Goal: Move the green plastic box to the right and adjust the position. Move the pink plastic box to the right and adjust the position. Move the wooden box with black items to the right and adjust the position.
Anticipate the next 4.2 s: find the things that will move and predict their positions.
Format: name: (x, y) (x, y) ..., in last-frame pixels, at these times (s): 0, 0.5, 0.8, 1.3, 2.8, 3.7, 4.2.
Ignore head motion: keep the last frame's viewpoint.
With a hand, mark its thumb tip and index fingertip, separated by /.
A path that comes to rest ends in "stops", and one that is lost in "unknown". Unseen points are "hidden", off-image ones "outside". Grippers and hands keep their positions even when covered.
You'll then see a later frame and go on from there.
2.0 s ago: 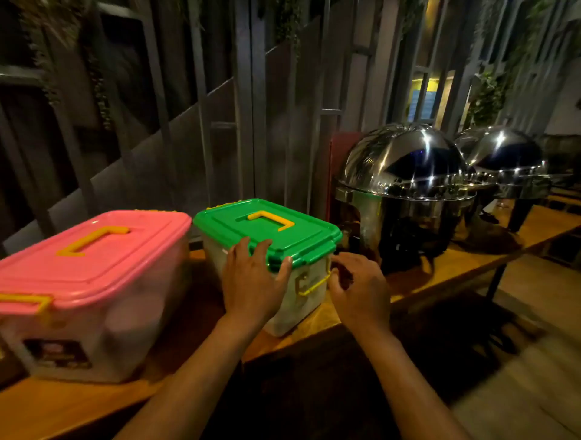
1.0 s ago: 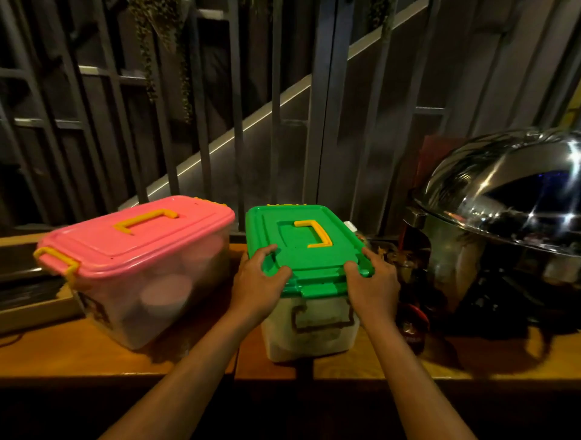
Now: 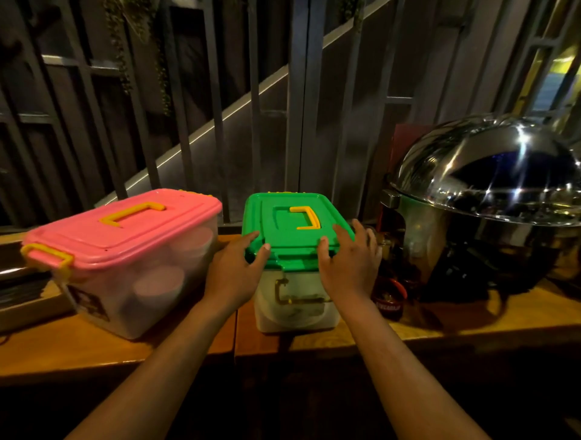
pink-lidded plastic box: (130, 257) (130, 257) (130, 257) (130, 252) (197, 256) (240, 256) (240, 256)
wooden box with black items: (25, 290) (25, 290) (25, 290) (25, 290) (25, 290) (25, 290) outside
left hand: (266, 245)/(257, 234) (114, 251)/(115, 241) (46, 239)/(47, 228) (57, 232)/(45, 222) (137, 245)/(116, 236) outside outside
right hand: (326, 238)/(336, 227) (191, 262)/(194, 244) (56, 264)/(82, 238) (70, 272)/(89, 247) (168, 280)/(185, 249) outside outside

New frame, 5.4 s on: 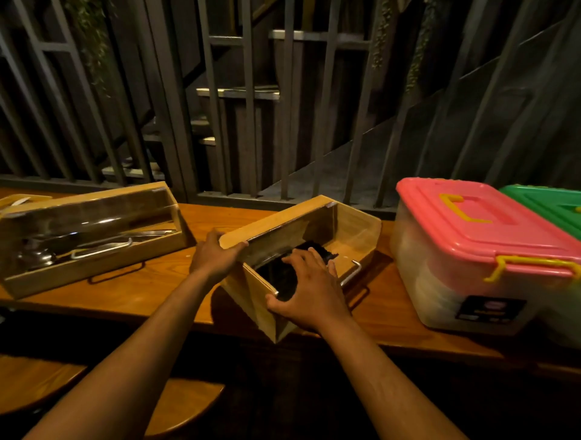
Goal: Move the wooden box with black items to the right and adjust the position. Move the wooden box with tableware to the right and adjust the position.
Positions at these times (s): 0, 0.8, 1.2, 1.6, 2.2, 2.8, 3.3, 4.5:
wooden box with black items: (300, 263) (349, 259) stops
wooden box with tableware: (91, 238) (91, 238) (91, 238) (91, 238) (91, 238) (91, 238) (110, 232) (143, 239)
left hand: (247, 238)/(225, 234) (330, 256)/(303, 268) (331, 256)/(306, 271) (307, 266)/(298, 259) (58, 301)/(61, 282) outside outside (55, 229)/(61, 230)
right hand: (267, 296)/(282, 257) (378, 289)/(384, 251) (382, 288)/(390, 251) (362, 284)/(368, 255) (119, 300)/(131, 272) outside/(10, 231) outside/(4, 221) (67, 265)/(93, 230)

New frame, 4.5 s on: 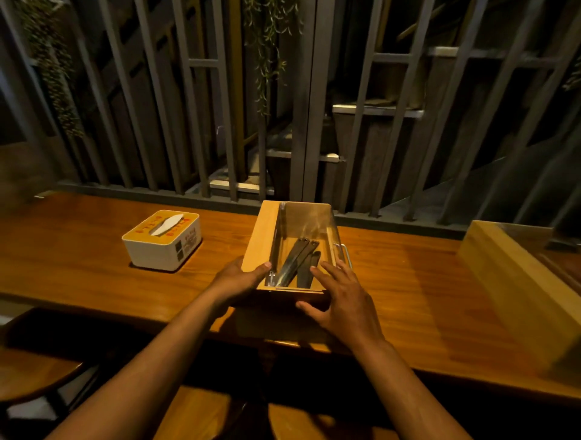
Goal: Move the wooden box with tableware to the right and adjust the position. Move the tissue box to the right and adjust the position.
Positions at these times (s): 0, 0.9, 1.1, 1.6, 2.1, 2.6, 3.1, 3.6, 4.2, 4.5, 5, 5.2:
wooden box with tableware: (295, 263) (400, 278) (405, 276) (409, 275) (436, 275) stops
white tissue box with orange top: (163, 239) (163, 239) (163, 239) (163, 239) (163, 239) (163, 239) (176, 241) (240, 258) (346, 275) (354, 273) (345, 244) (345, 232)
left hand: (274, 260)/(259, 257) (431, 277)/(398, 270) (443, 276)/(408, 269) (447, 278)/(416, 270) (301, 263)/(294, 248) (126, 240)/(121, 231) (141, 232)/(145, 237) (214, 252)/(215, 253) (329, 269)/(324, 269) (352, 281)/(348, 265) (340, 258)/(344, 241) (336, 242)/(341, 227)
right hand: (302, 301)/(314, 262) (476, 323)/(483, 282) (489, 322)/(496, 281) (490, 315)/(497, 280) (340, 281)/(343, 254) (172, 267)/(181, 244) (155, 257)/(167, 231) (227, 276)/(240, 253) (352, 292)/(359, 280) (365, 289)/(371, 288) (362, 255)/(358, 247) (358, 245)/(356, 233)

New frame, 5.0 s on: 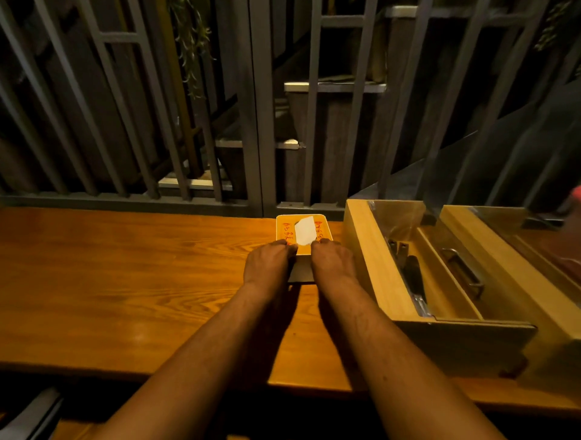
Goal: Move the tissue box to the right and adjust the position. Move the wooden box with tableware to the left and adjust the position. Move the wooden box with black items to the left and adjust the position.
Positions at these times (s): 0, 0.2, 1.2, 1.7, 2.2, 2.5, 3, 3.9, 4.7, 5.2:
wooden box with black items: (522, 286) (522, 286) (522, 286) (522, 286) (522, 286) (522, 286) (522, 286) (522, 286) (516, 280) (504, 256)
wooden box with tableware: (427, 286) (427, 286) (427, 286) (412, 278) (407, 273) (396, 256) (388, 247) (382, 250) stops
white tissue box with orange top: (303, 245) (304, 229) (310, 218) stops
left hand: (294, 263)/(298, 243) (292, 243)/(297, 225) (331, 238)/(330, 220) (443, 313)/(411, 275) (426, 316)/(403, 266) (407, 289)/(387, 247) (398, 276)/(380, 238) (537, 302)/(525, 270) outside/(580, 285) (564, 294)/(529, 255)
right hand: (320, 258)/(315, 249) (317, 245)/(315, 231) (343, 232)/(340, 210) (446, 301)/(444, 269) (454, 327)/(437, 262) (433, 300)/(417, 243) (422, 286)/(407, 233) (561, 288)/(546, 260) outside (571, 301)/(558, 254)

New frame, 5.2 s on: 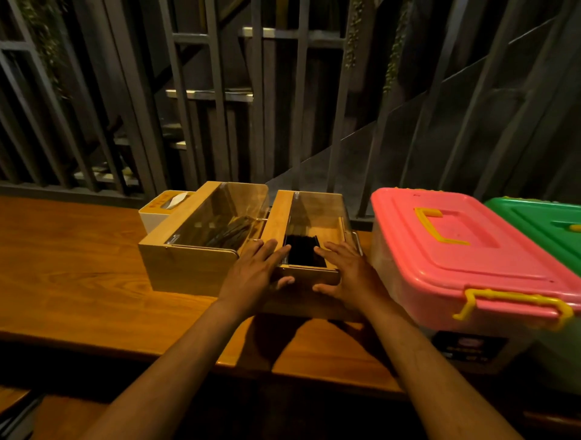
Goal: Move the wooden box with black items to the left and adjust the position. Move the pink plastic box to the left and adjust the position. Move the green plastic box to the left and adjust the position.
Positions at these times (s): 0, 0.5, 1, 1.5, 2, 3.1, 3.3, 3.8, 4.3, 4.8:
green-lidded plastic box: (548, 249) (548, 249) (548, 249) (548, 249) (548, 249) (548, 249) (548, 249) (548, 249) outside outside
pink-lidded plastic box: (458, 272) (458, 272) (458, 272) (458, 272) (424, 266) (413, 232) (416, 232) stops
left hand: (292, 276)/(286, 244) (291, 266)/(286, 234) (299, 265)/(304, 238) (493, 294)/(469, 255) (521, 304)/(473, 264) (445, 237)/(426, 215) (446, 238)/(427, 215) (539, 273)/(525, 246) outside outside
right hand: (314, 286)/(316, 245) (313, 276)/(316, 237) (327, 251)/(327, 223) (506, 285)/(493, 260) (516, 316)/(499, 257) (455, 248)/(449, 208) (455, 250)/(451, 210) outside outside outside

